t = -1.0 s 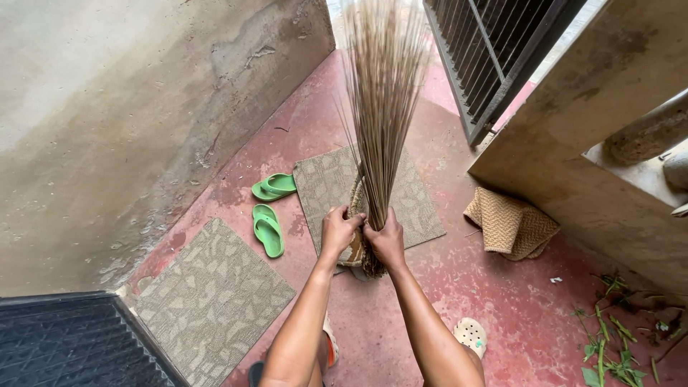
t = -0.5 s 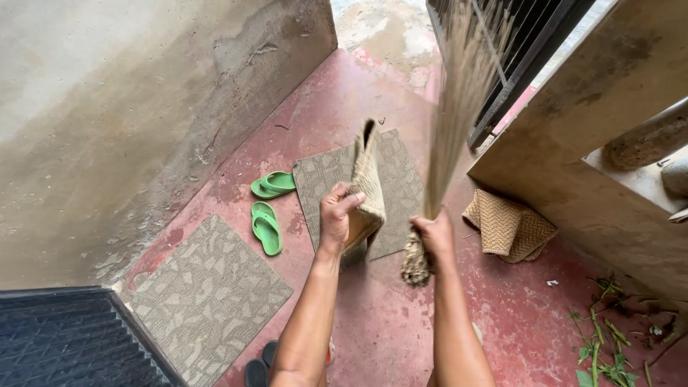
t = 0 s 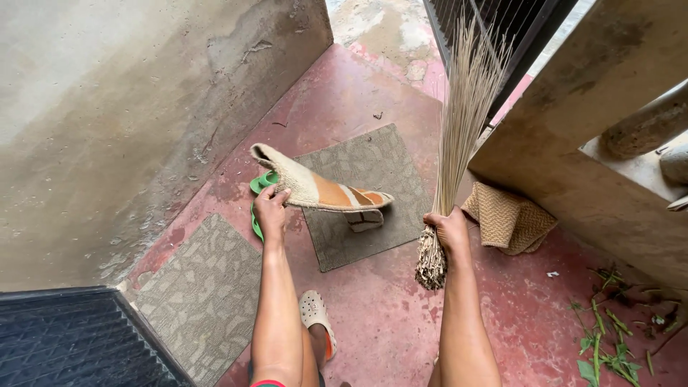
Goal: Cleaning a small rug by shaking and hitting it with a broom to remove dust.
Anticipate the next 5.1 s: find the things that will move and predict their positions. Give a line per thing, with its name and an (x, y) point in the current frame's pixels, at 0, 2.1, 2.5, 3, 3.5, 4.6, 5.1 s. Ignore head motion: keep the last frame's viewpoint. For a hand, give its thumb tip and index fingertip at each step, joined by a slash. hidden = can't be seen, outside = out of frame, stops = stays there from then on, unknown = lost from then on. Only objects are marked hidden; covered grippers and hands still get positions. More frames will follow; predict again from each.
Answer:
straw hand broom: (456, 153) (354, 222) (454, 126) (436, 178) (384, 251) (497, 156) (428, 158)
small beige and orange rug: (323, 192) (332, 194) (331, 198) (312, 182) (287, 188) (323, 190) (294, 184)
left hand: (288, 190)/(281, 178) (310, 199)/(308, 187) (305, 197)/(304, 185) (279, 188)/(279, 174) (258, 193)/(259, 178) (289, 185)/(294, 173) (265, 188)/(269, 174)
right hand: (427, 216)/(436, 208) (416, 232)/(417, 228) (443, 188)/(460, 179) (447, 218)/(453, 213) (405, 282)/(407, 277) (396, 207)/(405, 194) (406, 227)/(412, 220)

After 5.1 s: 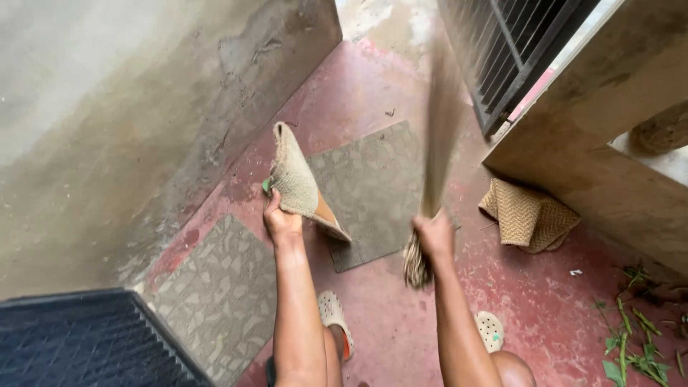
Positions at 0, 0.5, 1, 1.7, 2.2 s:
straw hand broom: (439, 156) (392, 237) (368, 251) (387, 240) (370, 270)
small beige and orange rug: (302, 185) (302, 190) (318, 197) (307, 196) (312, 201)
left hand: (272, 190)/(276, 175) (266, 185)/(271, 172) (290, 189)/(293, 175) (280, 190)/(283, 177) (290, 195)/(293, 181)
right hand: (417, 227)/(423, 220) (388, 276)/(389, 278) (367, 284)/(372, 277) (401, 280)/(402, 277) (387, 304)/(389, 301)

